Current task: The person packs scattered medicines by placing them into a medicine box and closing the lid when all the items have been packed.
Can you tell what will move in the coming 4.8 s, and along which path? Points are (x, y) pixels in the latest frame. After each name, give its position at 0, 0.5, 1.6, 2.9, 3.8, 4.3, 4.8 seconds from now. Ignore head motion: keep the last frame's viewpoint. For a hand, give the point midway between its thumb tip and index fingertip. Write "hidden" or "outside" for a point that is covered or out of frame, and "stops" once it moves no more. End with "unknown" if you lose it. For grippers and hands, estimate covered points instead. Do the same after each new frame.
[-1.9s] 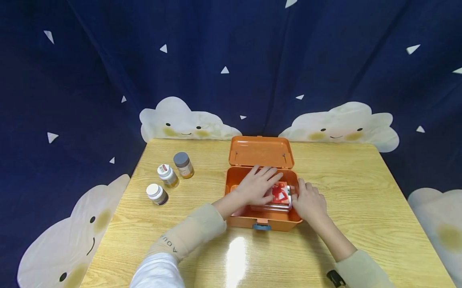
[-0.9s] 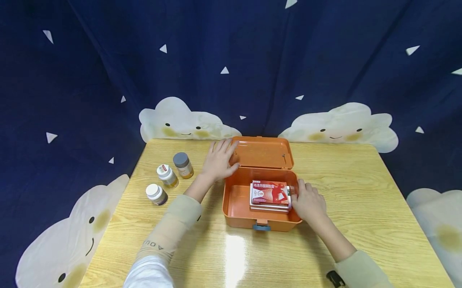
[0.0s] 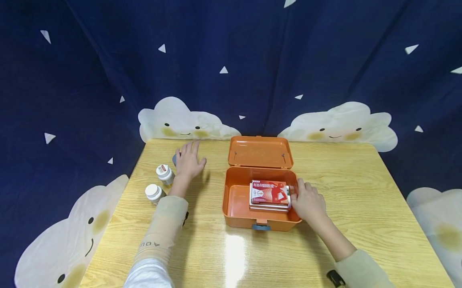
medicine bottle with grey cap: (178, 162) hidden (186, 165) (197, 155) (216, 152) (227, 154) (236, 164)
left hand: (204, 149) (192, 151) (188, 155) (198, 145) (218, 141) (230, 144) (241, 155)

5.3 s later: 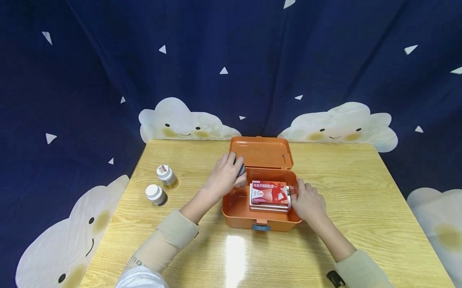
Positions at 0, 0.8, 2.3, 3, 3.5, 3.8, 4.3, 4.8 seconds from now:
medicine bottle with grey cap: (241, 174) (244, 182) (242, 187) stops
left hand: (246, 166) (249, 175) (249, 181) (251, 181) (249, 172) (240, 166) (220, 159) (201, 158)

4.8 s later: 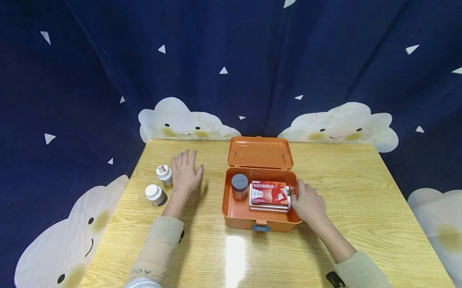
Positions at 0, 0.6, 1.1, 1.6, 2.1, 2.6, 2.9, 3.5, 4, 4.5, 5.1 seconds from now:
amber bottle with red-labelled white cap: (165, 175) hidden hidden (163, 172) (163, 172) (166, 173) (169, 170) (180, 164) (191, 158) (204, 157) (222, 166)
left hand: (201, 158) (182, 160) (173, 164) (170, 166) (170, 167) (170, 166) (173, 163) (182, 155) (192, 151) (205, 150) (224, 159)

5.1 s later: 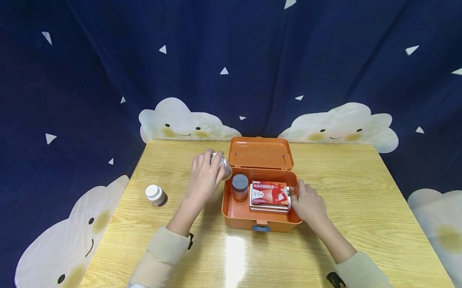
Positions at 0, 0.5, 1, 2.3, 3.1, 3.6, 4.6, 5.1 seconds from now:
amber bottle with red-labelled white cap: (223, 166) (232, 176) (235, 186) (237, 199) (237, 202) stops
left hand: (224, 159) (235, 169) (240, 178) (244, 195) (245, 200) (246, 203) stops

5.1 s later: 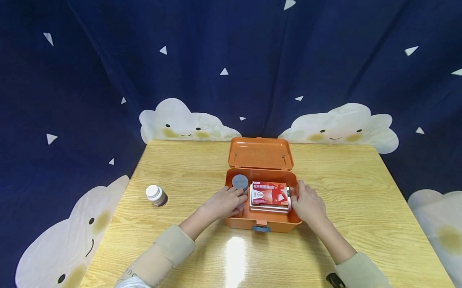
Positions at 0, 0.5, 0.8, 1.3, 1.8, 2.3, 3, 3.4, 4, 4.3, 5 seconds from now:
left hand: (245, 206) (244, 206) (244, 205) (245, 193) (222, 175) (200, 173) (174, 177) (166, 182) (160, 186) stops

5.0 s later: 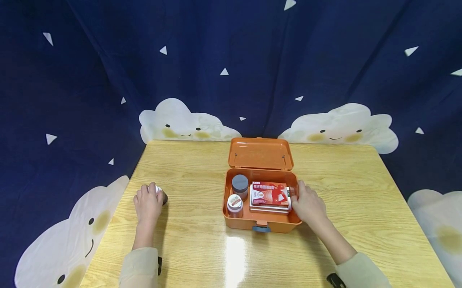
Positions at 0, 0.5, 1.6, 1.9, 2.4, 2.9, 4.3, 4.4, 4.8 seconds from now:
dark bottle with plain white cap: (160, 194) (163, 194) (187, 177) (195, 175) (211, 172) (226, 172) (258, 194) (260, 195) (262, 201)
left hand: (159, 187) (162, 186) (187, 171) (196, 168) (212, 165) (227, 165) (263, 189) (264, 191) (268, 198)

